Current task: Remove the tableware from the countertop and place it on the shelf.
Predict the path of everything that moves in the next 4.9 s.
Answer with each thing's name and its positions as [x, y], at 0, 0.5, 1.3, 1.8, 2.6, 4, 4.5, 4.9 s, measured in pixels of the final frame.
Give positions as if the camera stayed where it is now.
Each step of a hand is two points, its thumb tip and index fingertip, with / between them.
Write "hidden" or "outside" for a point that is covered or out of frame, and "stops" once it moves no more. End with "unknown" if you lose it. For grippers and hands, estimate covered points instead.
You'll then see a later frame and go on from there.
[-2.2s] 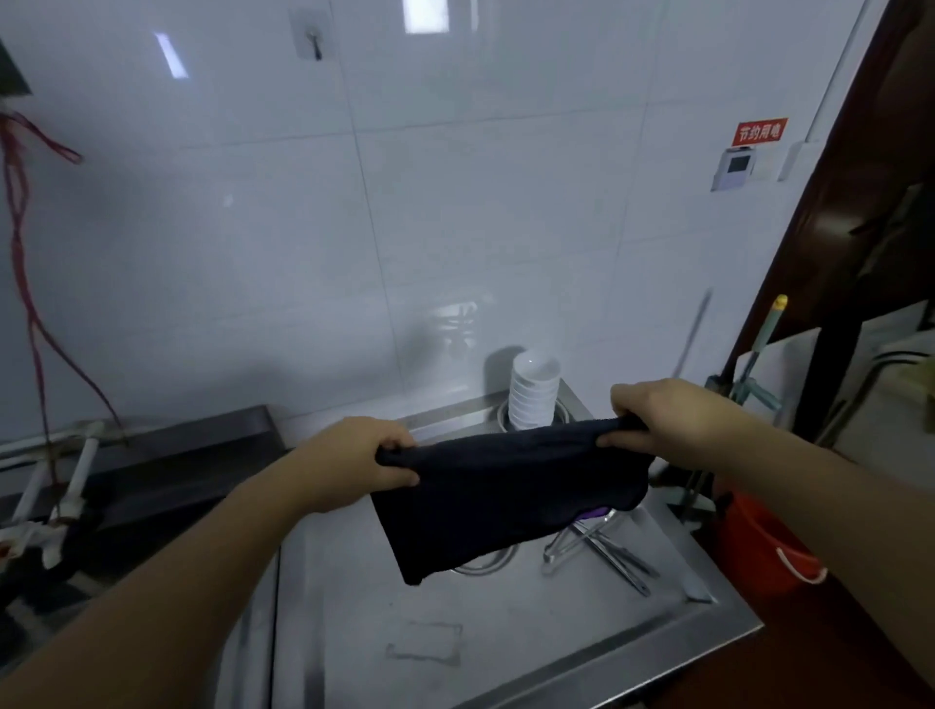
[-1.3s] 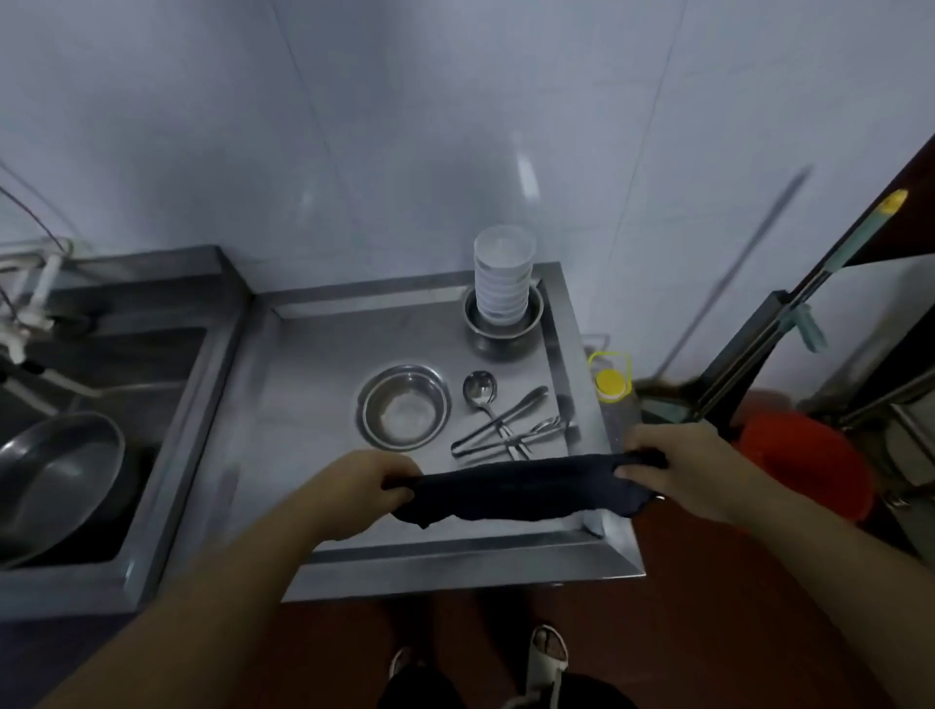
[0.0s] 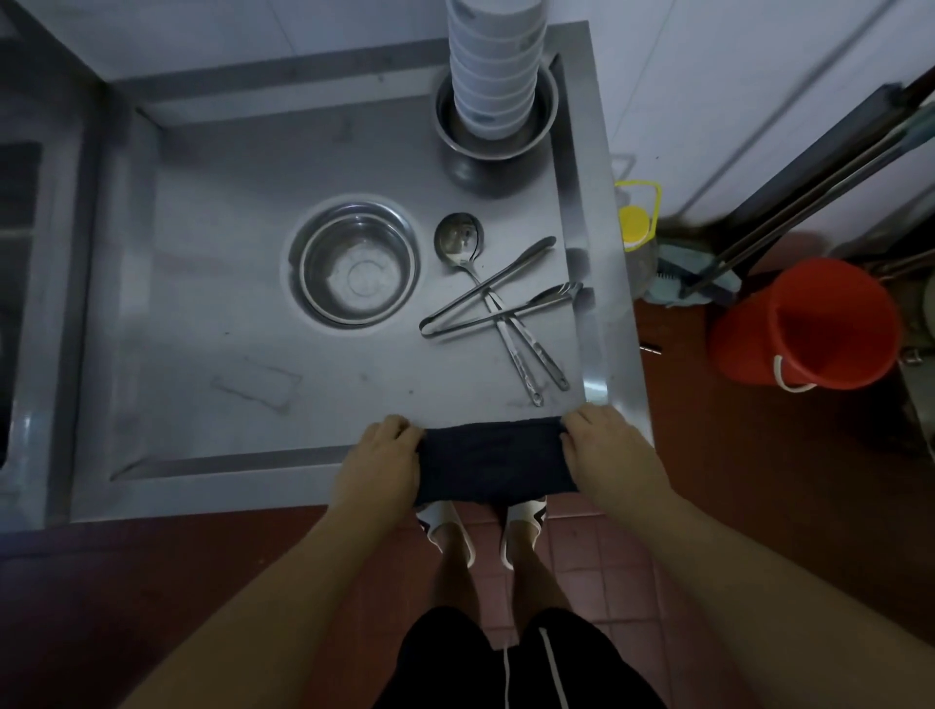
dark cloth: [492, 460] [491, 461] [457, 460] [457, 460] [457, 460] [457, 460] [457, 460] hidden
metal serving tongs: [500, 295] [500, 295] [518, 301] [505, 295] [370, 315] [179, 281] outside outside
pair of steel ladles: [494, 303] [494, 303] [494, 303] [490, 286] [471, 270] [272, 193] outside outside
left hand: [410, 453]/[416, 437] [413, 462]/[416, 428] [499, 321]/[487, 277] [474, 307]/[466, 270] [337, 348]/[319, 322] [188, 363]/[159, 385] outside outside
right hand: [576, 444]/[576, 442] [566, 450]/[559, 428] [547, 341]/[554, 342] [537, 350]/[547, 346] [499, 314]/[509, 312] [373, 213]/[379, 228] outside outside

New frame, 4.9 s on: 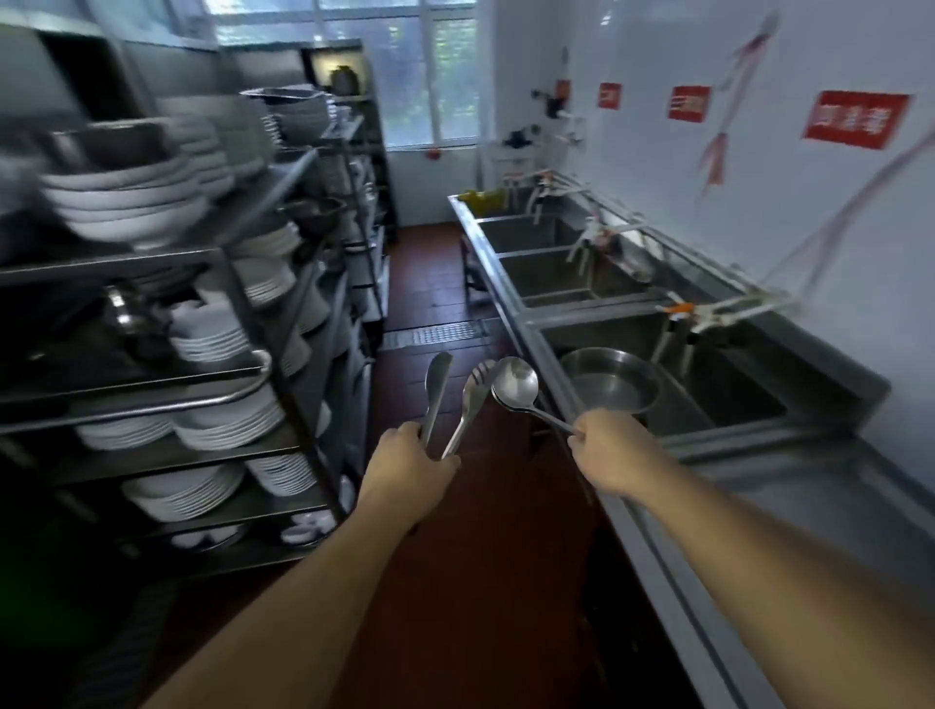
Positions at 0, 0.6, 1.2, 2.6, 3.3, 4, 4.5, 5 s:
metal serving tongs: [450, 406] [67, 474] outside [42, 355] [62, 376] [63, 380] [50, 378] [48, 375]
pair of steel ladles: [536, 408] [214, 436] [106, 379] [127, 350] [135, 359] [119, 367] [115, 377] [122, 382]
left hand: [458, 454]/[433, 445] [83, 522]/[57, 523] outside [20, 375]/[24, 364] [25, 381]/[53, 373] [33, 380]/[55, 357] [34, 373]/[46, 355] [36, 369]/[49, 353]
right hand: [573, 436]/[586, 459] [240, 455]/[243, 468] [142, 384]/[150, 392] [127, 350]/[130, 359] [116, 361]/[113, 367] [112, 363]/[116, 367] [117, 369]/[122, 373] [127, 369]/[132, 372]

